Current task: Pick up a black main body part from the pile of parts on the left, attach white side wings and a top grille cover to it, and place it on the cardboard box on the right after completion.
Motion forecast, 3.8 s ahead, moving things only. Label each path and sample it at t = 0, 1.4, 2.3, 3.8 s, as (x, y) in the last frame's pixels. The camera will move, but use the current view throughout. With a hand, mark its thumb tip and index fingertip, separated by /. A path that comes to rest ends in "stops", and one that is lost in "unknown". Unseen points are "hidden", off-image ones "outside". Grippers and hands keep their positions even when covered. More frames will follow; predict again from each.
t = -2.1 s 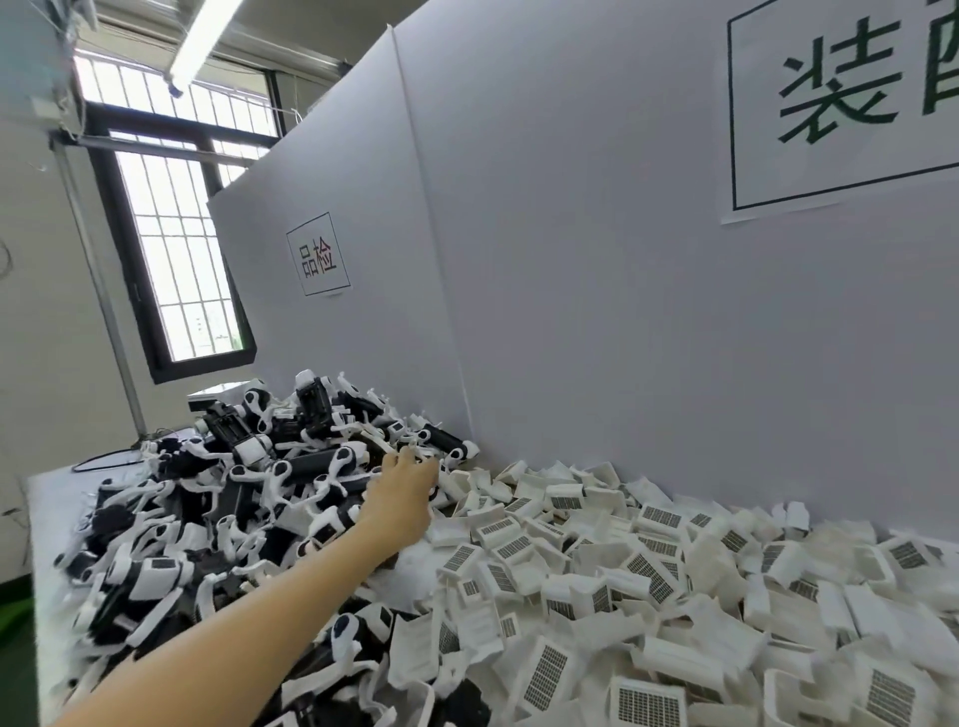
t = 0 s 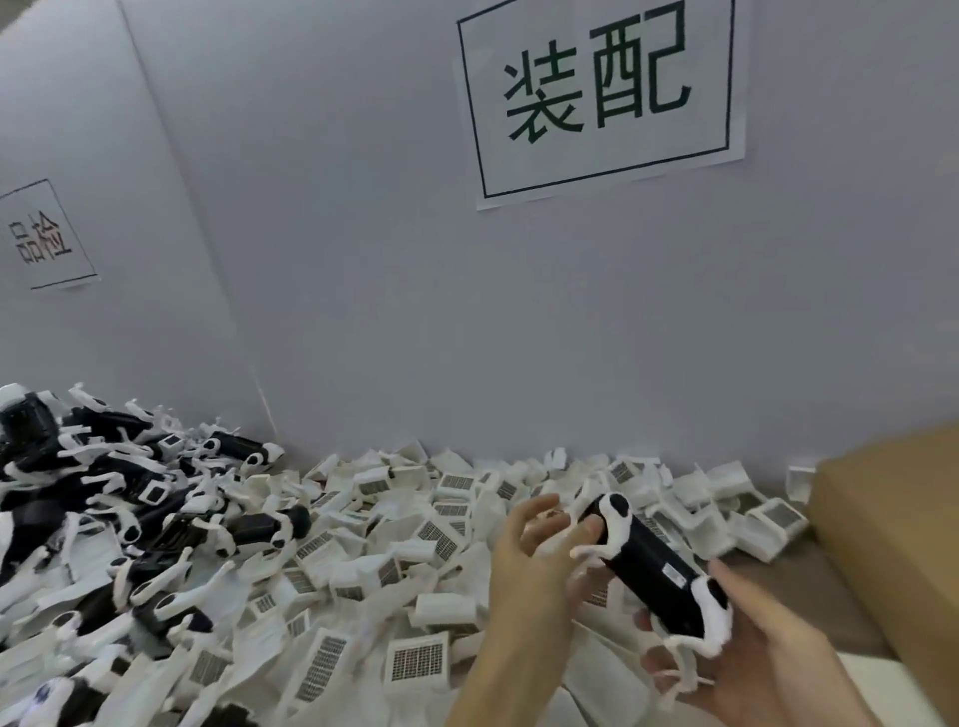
black and white robot dog toy: hidden (662, 545) (693, 578) (631, 550)

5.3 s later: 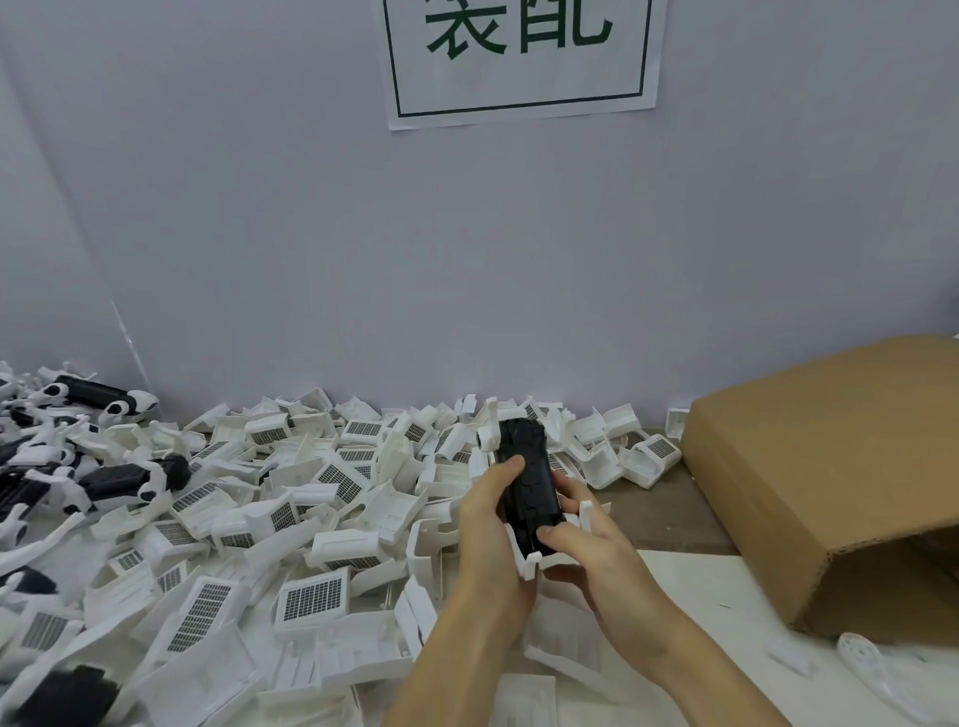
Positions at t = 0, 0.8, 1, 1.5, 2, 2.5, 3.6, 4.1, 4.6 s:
black and white robot dog toy: (529, 487) (528, 487) (528, 488) (527, 486) (531, 479) (470, 435) (526, 460) (577, 469) (584, 476)
white grille cover: (563, 636) (563, 636) (563, 636) (563, 636) (563, 636) (563, 636) (595, 519) (598, 471) (589, 474)
left hand: (536, 466)/(557, 481) (535, 465)/(554, 478) (532, 464)/(553, 479) (529, 463)/(546, 473) (518, 451)/(553, 458) (484, 400)/(500, 413) (557, 466)/(540, 441) (570, 454)/(600, 445) (566, 447)/(601, 446)
right hand: (531, 532)/(520, 478) (527, 522)/(522, 477) (524, 527)/(518, 481) (540, 548)/(519, 483) (538, 530)/(525, 469) (568, 562)/(558, 554) (595, 543)/(605, 512) (581, 452)/(610, 437) (565, 447)/(583, 471)

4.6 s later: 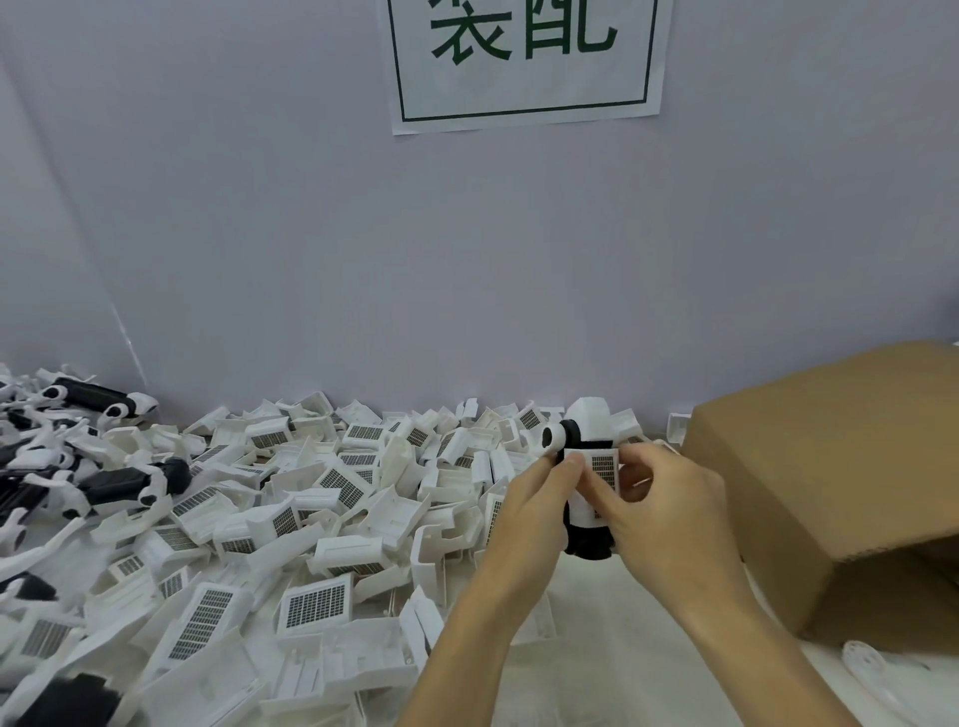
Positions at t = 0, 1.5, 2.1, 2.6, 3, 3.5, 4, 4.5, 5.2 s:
black and white robot dog toy: (589, 483) (591, 496) (582, 485) (581, 479) (563, 463) (615, 453) (595, 479) (603, 482) (596, 450)
white grille cover: (595, 481) (591, 487) (581, 475) (579, 467) (560, 446) (616, 436) (609, 455) (619, 455) (594, 439)
left hand: (571, 453)/(605, 452) (583, 448)/(619, 487) (569, 459)/(598, 476) (580, 482)/(600, 473) (541, 441)/(581, 442) (499, 434)/(504, 420) (523, 445)/(547, 428) (568, 452)/(563, 443) (540, 439)/(541, 433)
right hand: (571, 453)/(588, 477) (600, 443)/(557, 479) (590, 455)/(561, 464) (590, 468)/(571, 454) (538, 493)/(558, 449) (629, 452)/(625, 484) (635, 457)/(592, 481) (632, 462)/(606, 493) (638, 477)/(629, 430)

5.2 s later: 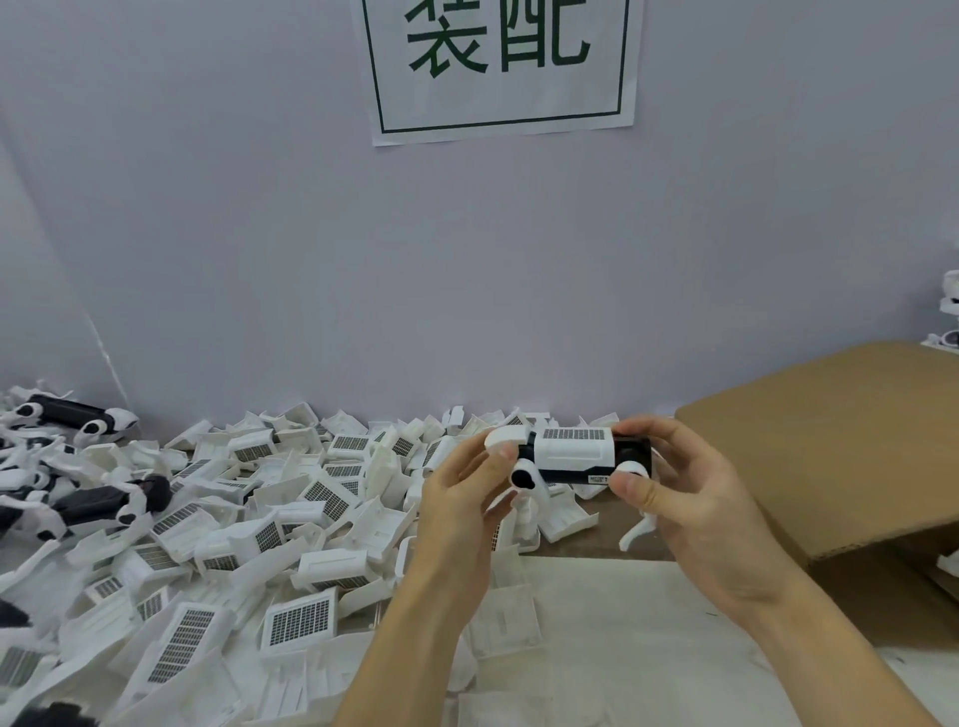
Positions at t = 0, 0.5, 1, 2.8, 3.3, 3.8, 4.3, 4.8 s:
black and white robot dog toy: (577, 457) (574, 512) (540, 561) hidden hidden hidden hidden hidden
white grille cover: (574, 447) (572, 469) hidden hidden hidden hidden hidden hidden
black and white robot dog toy: (99, 504) (99, 504) (99, 504) (99, 504) (241, 498) (396, 492) (566, 486) (529, 497)
left hand: (522, 447)/(523, 441) (551, 473)/(547, 445) (515, 452)/(543, 469) unknown
right hand: (617, 483)/(610, 436) (609, 487)/(571, 551) (544, 594)/(534, 590) unknown

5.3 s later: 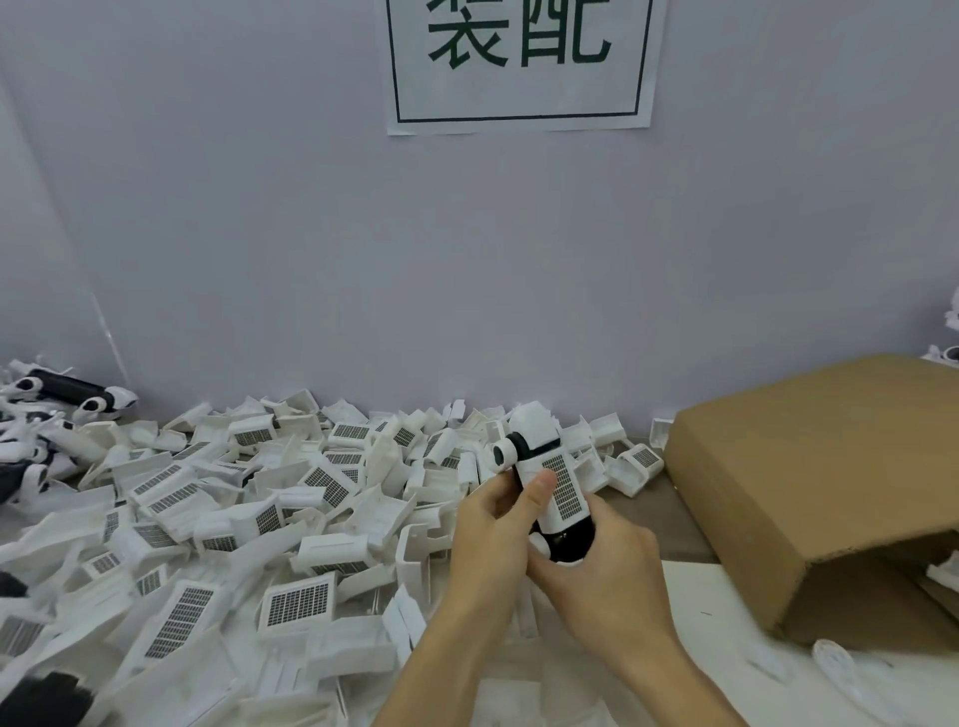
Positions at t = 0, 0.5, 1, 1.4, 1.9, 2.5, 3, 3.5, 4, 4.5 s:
black and white robot dog toy: (550, 486) (550, 486) (583, 498) (600, 507) (539, 458) (510, 488) (503, 489) (522, 481) stops
left hand: (552, 471)/(564, 464) (552, 478)/(561, 465) (573, 516)/(593, 512) (584, 534)/(611, 532) (551, 461)/(539, 439) (528, 451)/(520, 469) (473, 461)/(525, 465) (527, 458)/(539, 464) (528, 464)/(539, 462) (531, 467)/(540, 454)
right hand: (510, 538)/(533, 514) (512, 539)/(529, 497) (553, 506)/(592, 446) (582, 483)/(598, 467) (603, 479)/(605, 437) (601, 489)/(559, 481) (565, 501)/(527, 466) (526, 515)/(522, 476) (536, 549)/(514, 491) (529, 535)/(518, 484)

